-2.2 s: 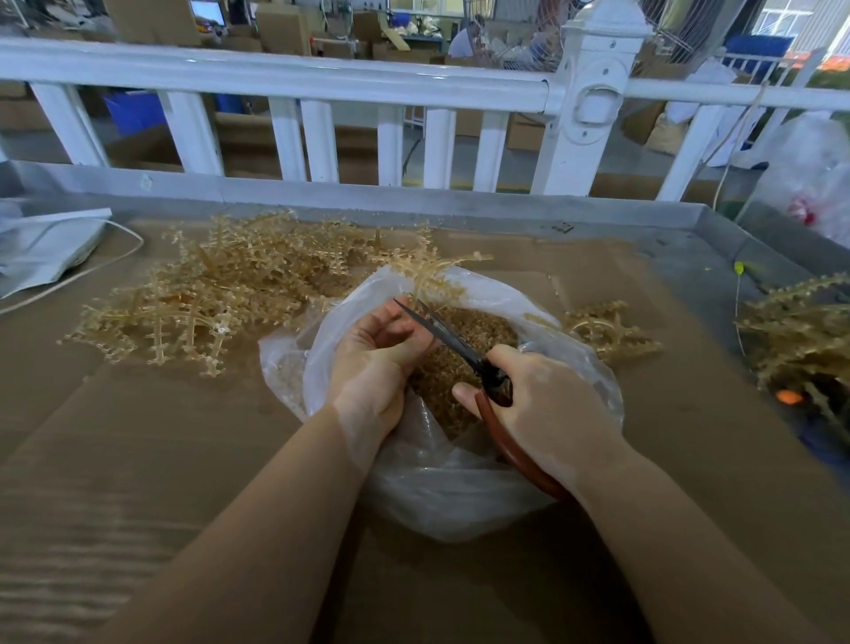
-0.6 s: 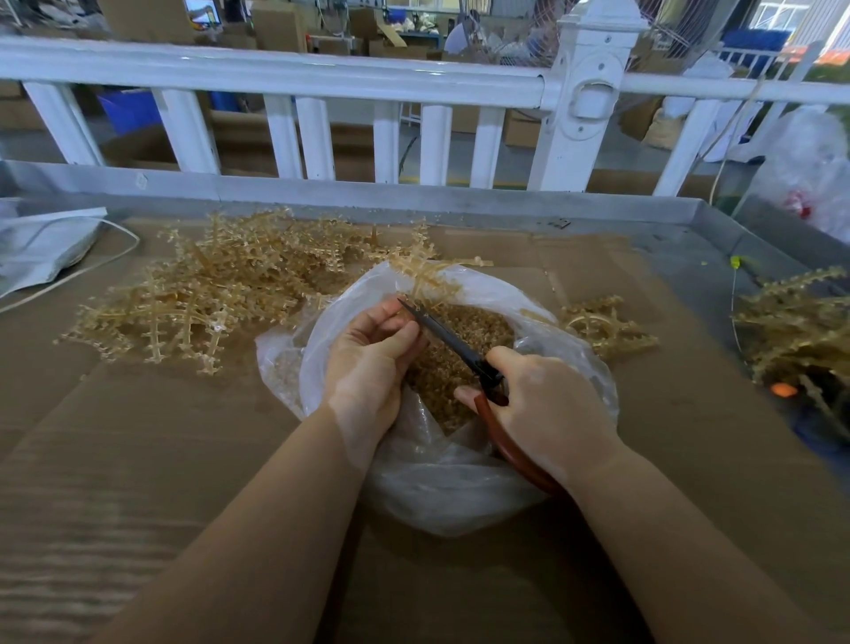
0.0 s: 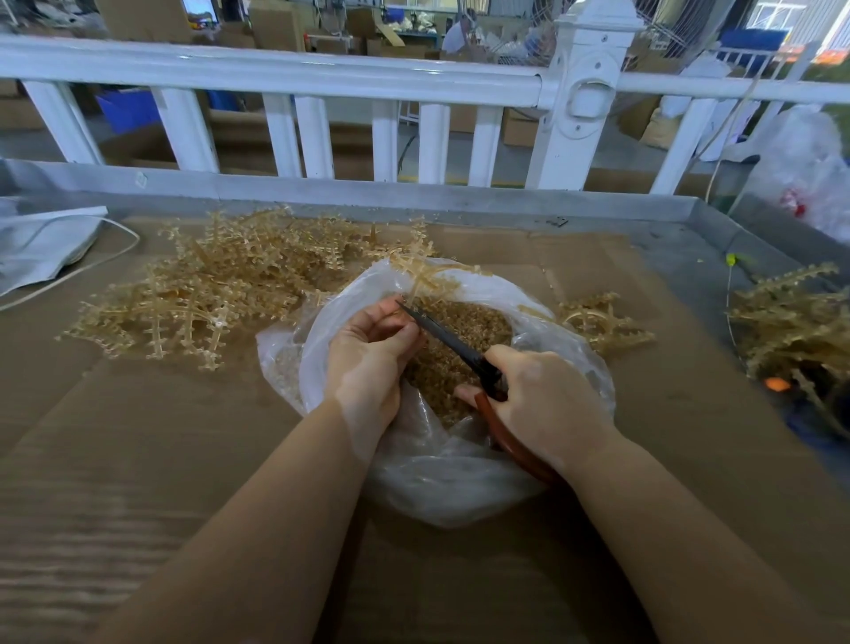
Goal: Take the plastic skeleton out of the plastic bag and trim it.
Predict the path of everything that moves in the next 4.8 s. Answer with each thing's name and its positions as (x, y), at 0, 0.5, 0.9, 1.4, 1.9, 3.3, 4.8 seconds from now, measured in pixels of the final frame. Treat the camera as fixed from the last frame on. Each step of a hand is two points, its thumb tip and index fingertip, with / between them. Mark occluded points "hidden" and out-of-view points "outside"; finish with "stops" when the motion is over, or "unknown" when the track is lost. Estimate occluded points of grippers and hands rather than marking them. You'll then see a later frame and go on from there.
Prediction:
red-handled scissors: (490, 378) (490, 377) (495, 377) (496, 372) (485, 368) (517, 359) (564, 321)
golden plastic branch skeleton: (421, 280) (421, 279) (421, 279) (424, 280) (425, 282) (432, 282) (440, 299)
right hand: (453, 378)/(477, 371) (452, 379)/(481, 374) (459, 378)/(487, 371) (460, 380)/(494, 372) (446, 374)/(484, 372) (477, 371)/(500, 362) (525, 319)/(536, 315)

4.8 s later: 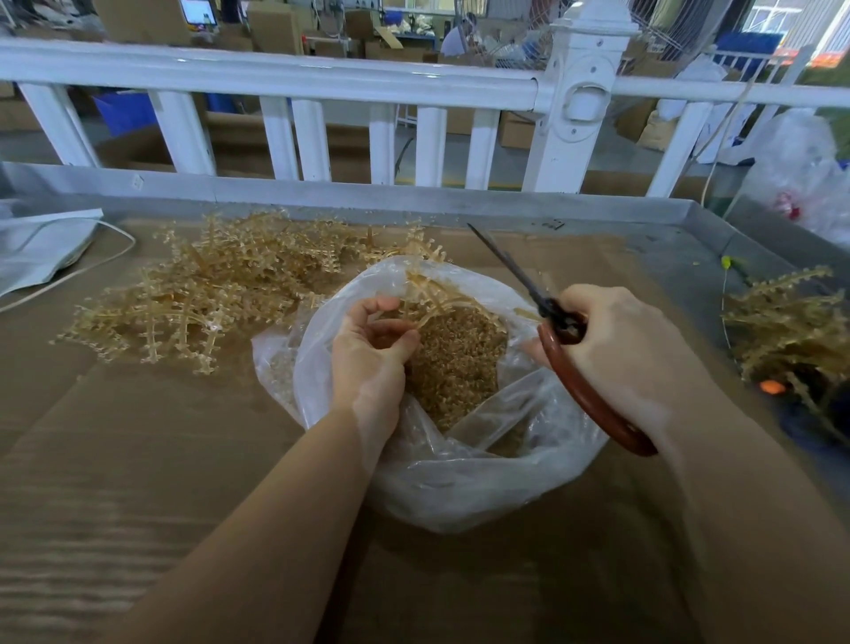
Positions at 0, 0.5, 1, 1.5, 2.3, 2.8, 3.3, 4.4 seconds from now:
red-handled scissors: (559, 325) (431, 337) (466, 346) (471, 357) (472, 363) (466, 374) stops
golden plastic branch skeleton: (436, 303) (454, 289) (461, 310) (467, 319) stops
left hand: (414, 335)/(402, 305) (418, 341)/(410, 299) (430, 327)/(436, 324) (408, 322)/(411, 319) (409, 322)/(405, 318) (402, 323)/(408, 319) (399, 326)/(409, 317) (409, 327)/(416, 322)
right hand: (520, 323)/(531, 319) (400, 334)/(399, 296) (427, 347)/(438, 345) (445, 350)/(459, 345) (438, 361)/(460, 358) (433, 376)/(451, 360) (430, 380)/(448, 354) (427, 370)/(460, 374)

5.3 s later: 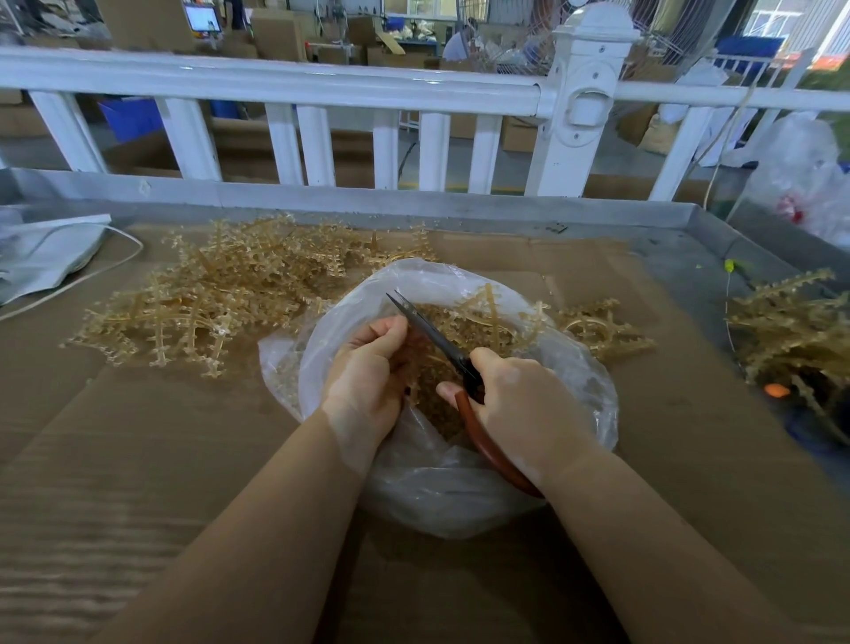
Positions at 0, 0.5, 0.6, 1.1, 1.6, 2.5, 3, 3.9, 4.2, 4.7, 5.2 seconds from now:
red-handled scissors: (470, 378) (472, 381) (472, 382) (474, 382) (473, 380) (514, 328) (516, 322) (497, 342) (510, 338) (527, 323) (528, 306)
golden plastic branch skeleton: (475, 325) (474, 325) (474, 326) (473, 324) (472, 324) (459, 337) (464, 340) (462, 341) (464, 337) (475, 324) (468, 315)
left hand: (408, 318)/(404, 328) (408, 325)/(405, 328) (411, 326)/(407, 327) (413, 331)/(416, 330) (414, 330)/(415, 329) (398, 320)/(403, 322) (424, 328)/(424, 326) (450, 347)/(433, 324) (446, 349)/(438, 314) (434, 350)/(451, 326) (450, 327)/(453, 310)
right hand: (438, 375)/(469, 381) (438, 381)/(473, 386) (437, 380)/(471, 386) (437, 379)/(472, 387) (439, 377)/(469, 385) (475, 327)/(487, 331) (499, 323)/(492, 307) (486, 351)/(487, 313) (486, 343)/(494, 312) (491, 321)/(503, 307) (494, 330)/(500, 296)

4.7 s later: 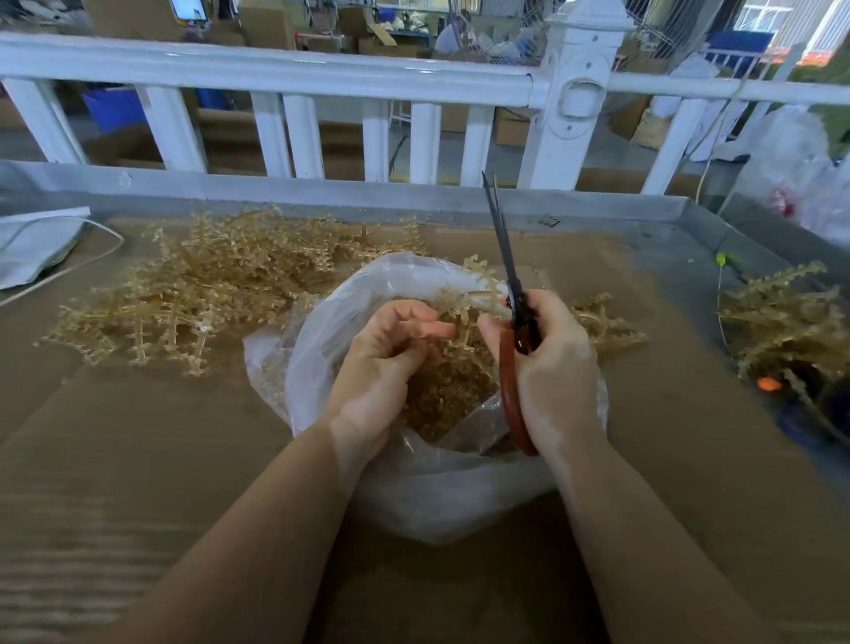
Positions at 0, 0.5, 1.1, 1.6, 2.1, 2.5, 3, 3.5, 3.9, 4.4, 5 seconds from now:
red-handled scissors: (519, 317) (519, 300) (531, 267) (531, 284) (522, 288) (527, 282) (514, 290) (502, 298) (475, 342) (476, 356) (476, 359)
golden plastic branch skeleton: (466, 319) (458, 310) (424, 280) (459, 323) (447, 327) (445, 327) (440, 335) (430, 341) (402, 336) stops
left hand: (425, 346)/(441, 322) (440, 322)/(443, 304) (439, 255)/(425, 244) (455, 339)/(465, 300) (448, 306)/(463, 316) (450, 322)/(453, 306) (475, 323)/(462, 317) (456, 305)/(446, 311) (415, 299)/(406, 308) (405, 301)/(397, 310) (419, 322)/(391, 303)
right hand: (482, 315)/(494, 301) (485, 325)/(491, 290) (483, 286)/(499, 259) (479, 318)/(495, 281) (472, 318)/(486, 284) (476, 309)/(490, 274) (470, 323)/(481, 283) (461, 315)/(472, 293) (437, 345)/(459, 342) (440, 367)/(466, 363) (440, 371)/(466, 363)

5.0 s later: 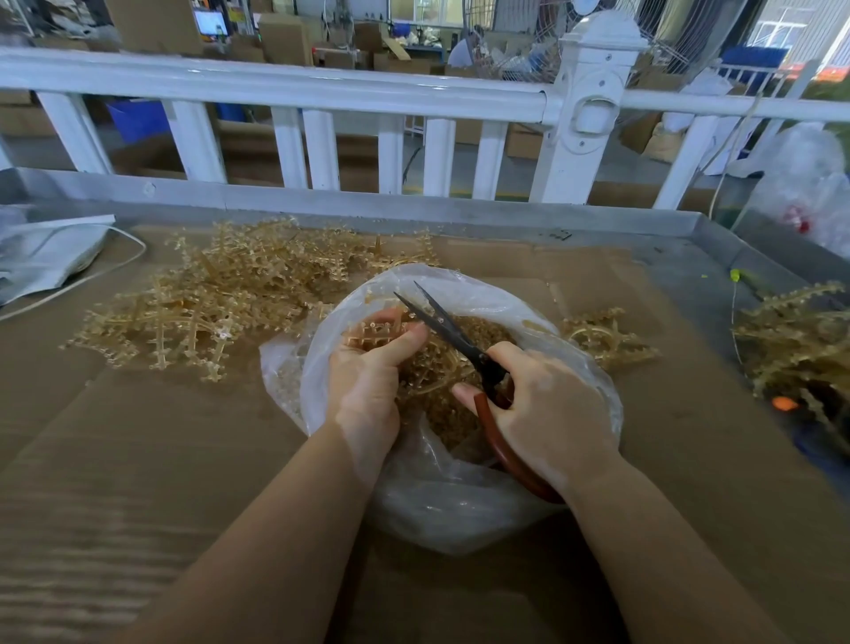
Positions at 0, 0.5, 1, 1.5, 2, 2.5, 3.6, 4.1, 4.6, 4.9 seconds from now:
left hand: (433, 333)/(405, 315) (439, 335)/(423, 322) (442, 344)/(429, 331) (447, 352)/(417, 335) (437, 358)/(424, 337) (437, 360)/(427, 342) (431, 339)/(420, 325) (431, 340)/(421, 325) (438, 348)/(422, 328) (439, 349)/(429, 331)

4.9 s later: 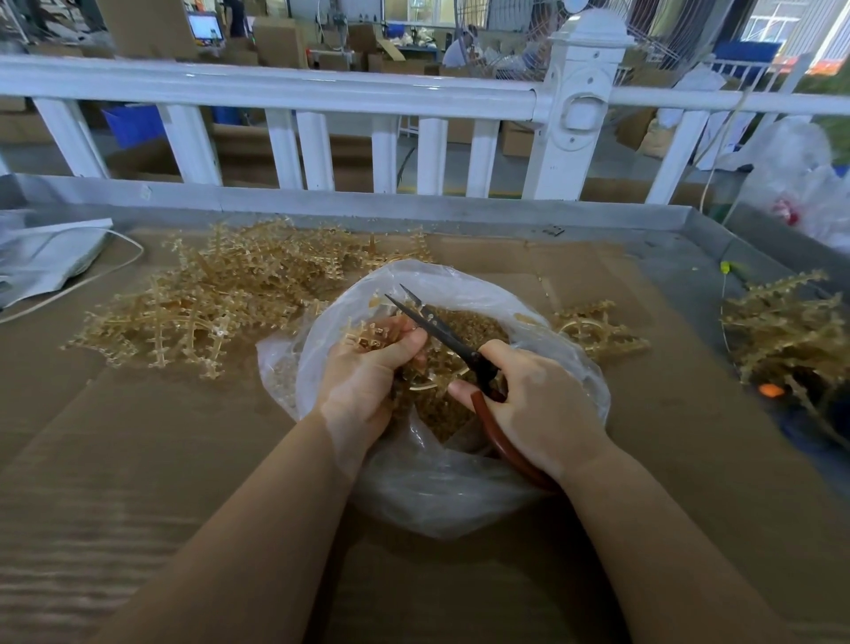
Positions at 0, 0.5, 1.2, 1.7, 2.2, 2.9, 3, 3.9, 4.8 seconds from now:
left hand: (431, 342)/(421, 325) (428, 337)/(423, 324) (425, 329)/(425, 325) (429, 335)/(427, 328) (430, 338)/(428, 334) (413, 324)/(409, 312) (414, 327)/(407, 318) (408, 326)/(408, 320) (409, 322)/(401, 317)
right hand: (448, 383)/(473, 378) (446, 377)/(475, 379) (444, 381)/(474, 380) (471, 380)/(475, 371) (470, 374)/(473, 368) (472, 380)/(473, 374) (470, 382)/(473, 375) (443, 382)/(470, 379) (454, 364)/(477, 370)

